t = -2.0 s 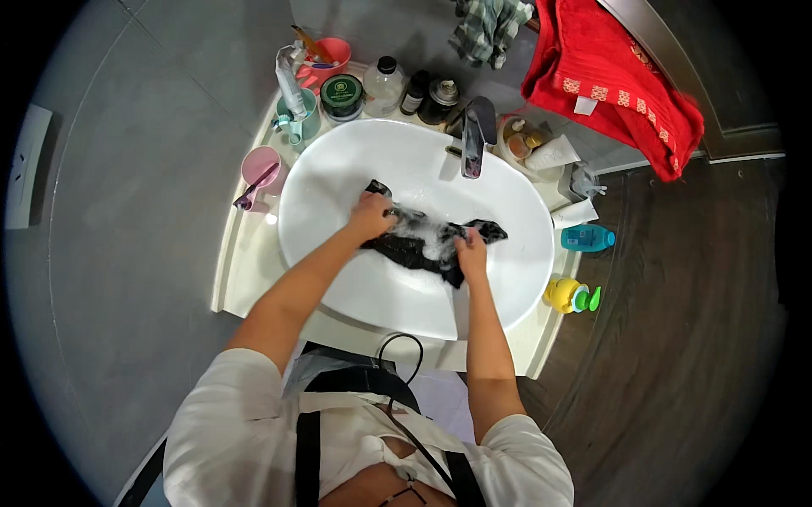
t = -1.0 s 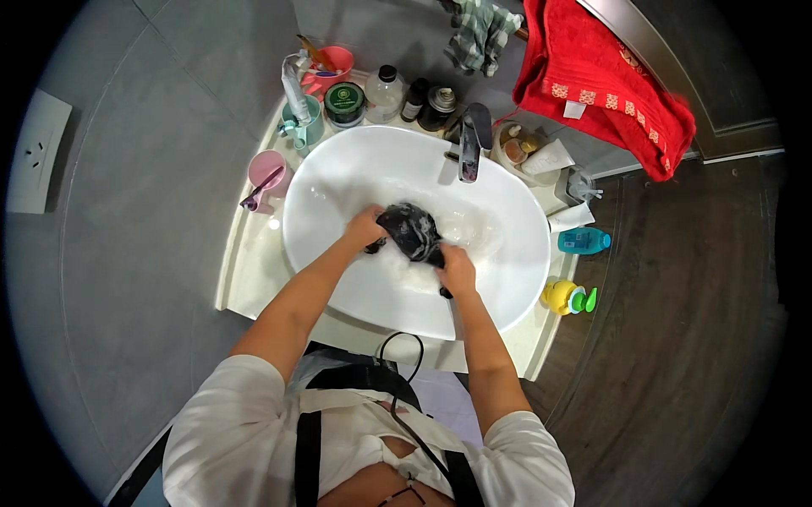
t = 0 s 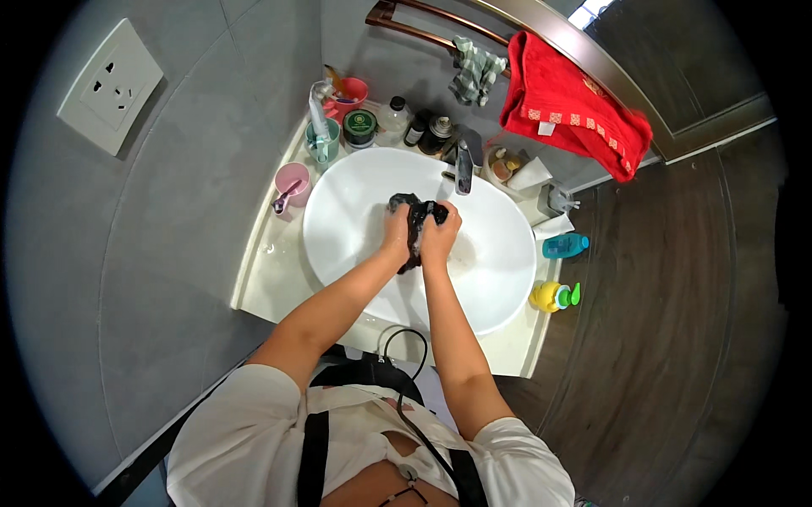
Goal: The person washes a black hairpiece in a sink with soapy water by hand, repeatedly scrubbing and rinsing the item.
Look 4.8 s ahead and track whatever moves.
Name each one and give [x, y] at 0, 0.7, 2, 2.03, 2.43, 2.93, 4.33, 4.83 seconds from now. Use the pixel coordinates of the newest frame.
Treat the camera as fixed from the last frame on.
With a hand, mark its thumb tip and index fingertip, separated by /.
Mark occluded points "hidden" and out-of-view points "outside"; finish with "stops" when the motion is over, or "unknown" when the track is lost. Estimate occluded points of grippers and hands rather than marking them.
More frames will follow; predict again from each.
black wet hairpiece: [416, 224] [418, 241] [394, 243] [393, 245] [412, 245] [412, 259] [396, 248] [395, 247]
left hand: [408, 206]/[413, 206] [393, 212]/[384, 218] [387, 222]/[408, 232] [387, 223]/[408, 232] [408, 231]/[415, 231] [406, 238]/[412, 242] [395, 224]/[403, 231] [393, 225]/[400, 231]
right hand: [431, 215]/[442, 205] [462, 233]/[466, 236] [390, 264]/[385, 244] [388, 268]/[384, 249] [420, 239]/[424, 233] [429, 239]/[431, 237] [388, 275]/[395, 256] [389, 241]/[395, 243]

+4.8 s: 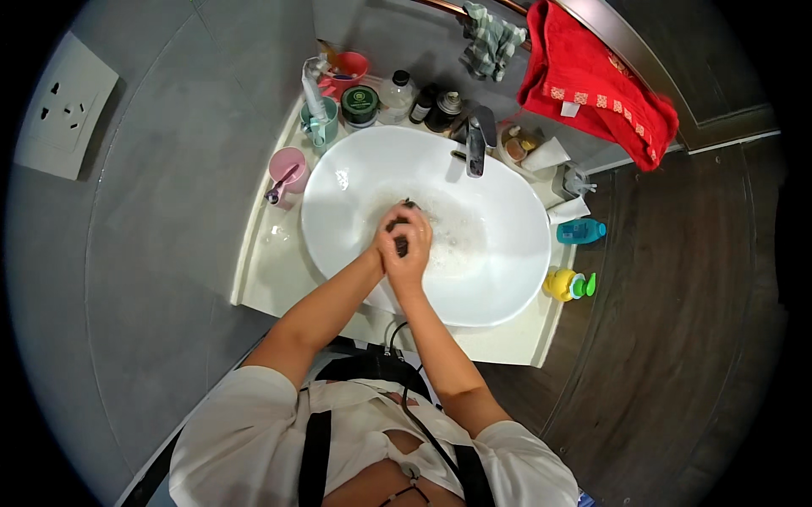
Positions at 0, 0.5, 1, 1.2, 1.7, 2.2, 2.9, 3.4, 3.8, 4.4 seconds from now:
black wet hairpiece: [401, 233] [424, 248] [414, 222] [413, 220] [424, 231] [404, 229] [416, 250] [421, 219] [417, 221] [396, 219]
left hand: [399, 208]/[407, 214] [396, 223]/[403, 229] [363, 222]/[364, 224] [368, 224]/[368, 226] [387, 221]/[388, 224] [397, 206]/[407, 212] [411, 221]/[419, 230] [391, 232]/[394, 210] [398, 242]/[413, 221] [379, 216]/[381, 213]
right hand: [395, 228]/[401, 230] [452, 226]/[444, 236] [433, 251]/[435, 227] [419, 255]/[424, 226] [432, 255]/[448, 229] [398, 244]/[411, 228] [435, 227]/[439, 221] [449, 251]/[450, 237] [421, 246]/[431, 221] [414, 251]/[428, 230]

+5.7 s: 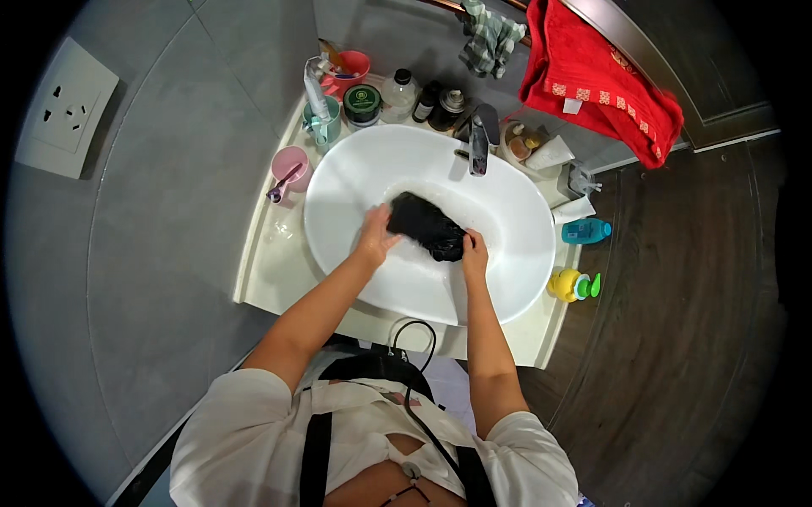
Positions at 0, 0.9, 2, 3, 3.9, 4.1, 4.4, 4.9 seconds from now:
black wet hairpiece: [426, 227] [417, 227] [417, 209] [432, 222] [450, 234] [456, 235] [460, 240] [474, 255]
left hand: [384, 206]/[386, 207] [374, 218]/[375, 223] [428, 188]/[441, 199] [403, 186]/[414, 194] [397, 206]/[396, 199] [367, 179]/[359, 194] [371, 180]/[358, 195] [433, 251]/[434, 224]
right hand: [463, 235]/[465, 230] [420, 257]/[430, 238] [408, 228]/[416, 221] [479, 218]/[483, 210] [530, 237]/[522, 224] [563, 250]/[555, 235] [563, 250]/[552, 237] [518, 231]/[509, 223]

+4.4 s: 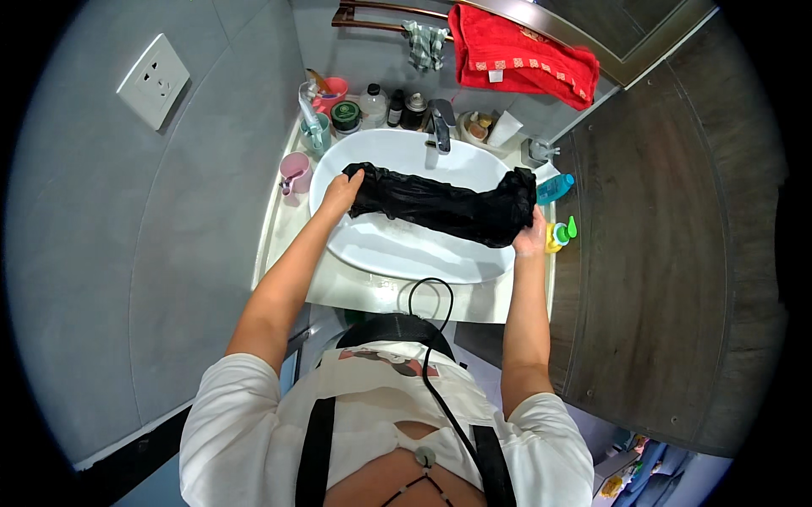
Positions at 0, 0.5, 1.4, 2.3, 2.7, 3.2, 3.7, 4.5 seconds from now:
black wet hairpiece: [441, 207] [454, 213] [441, 184] [407, 204] [412, 199] [431, 201] [425, 215] [427, 219]
left hand: [362, 169]/[353, 187] [418, 214]/[416, 193] [378, 129]/[382, 127] [393, 209]/[391, 214] [377, 173]/[380, 182] [389, 176]/[383, 180] [376, 220]/[372, 214] [374, 213]/[374, 212]
right hand: [532, 200]/[519, 191] [486, 187]/[477, 183] [493, 178]/[493, 169] [445, 227]/[451, 225] [469, 209]/[473, 199] [503, 195]/[502, 190] [430, 233]/[429, 193] [427, 237]/[437, 220]

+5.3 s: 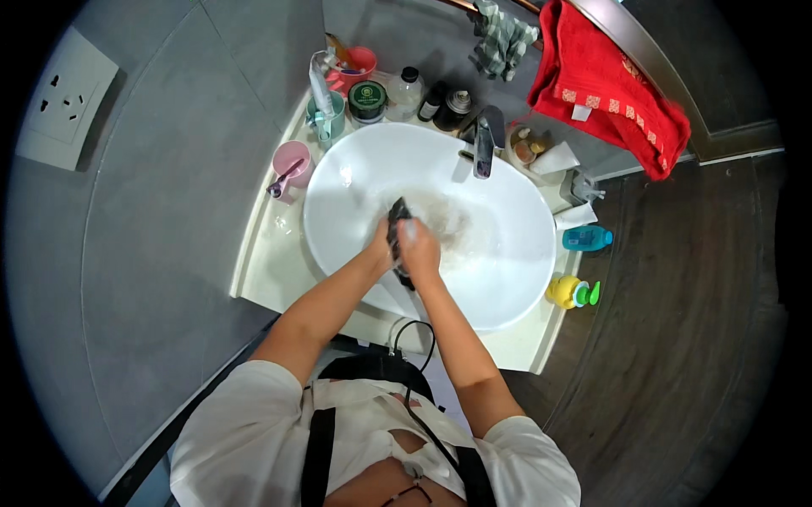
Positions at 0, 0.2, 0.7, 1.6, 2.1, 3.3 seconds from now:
black wet hairpiece: [400, 241] [419, 246] [422, 222] [413, 252] [431, 231] [411, 239]
left hand: [397, 208]/[413, 215] [413, 222]/[422, 228] [385, 202]/[386, 199] [390, 229]/[396, 231] [372, 197]/[374, 197] [402, 204]/[412, 214]
right hand: [400, 225]/[406, 228] [436, 221]/[437, 226] [446, 238]/[456, 218] [411, 248]/[413, 250] [448, 231]/[453, 226] [416, 221]/[420, 226]

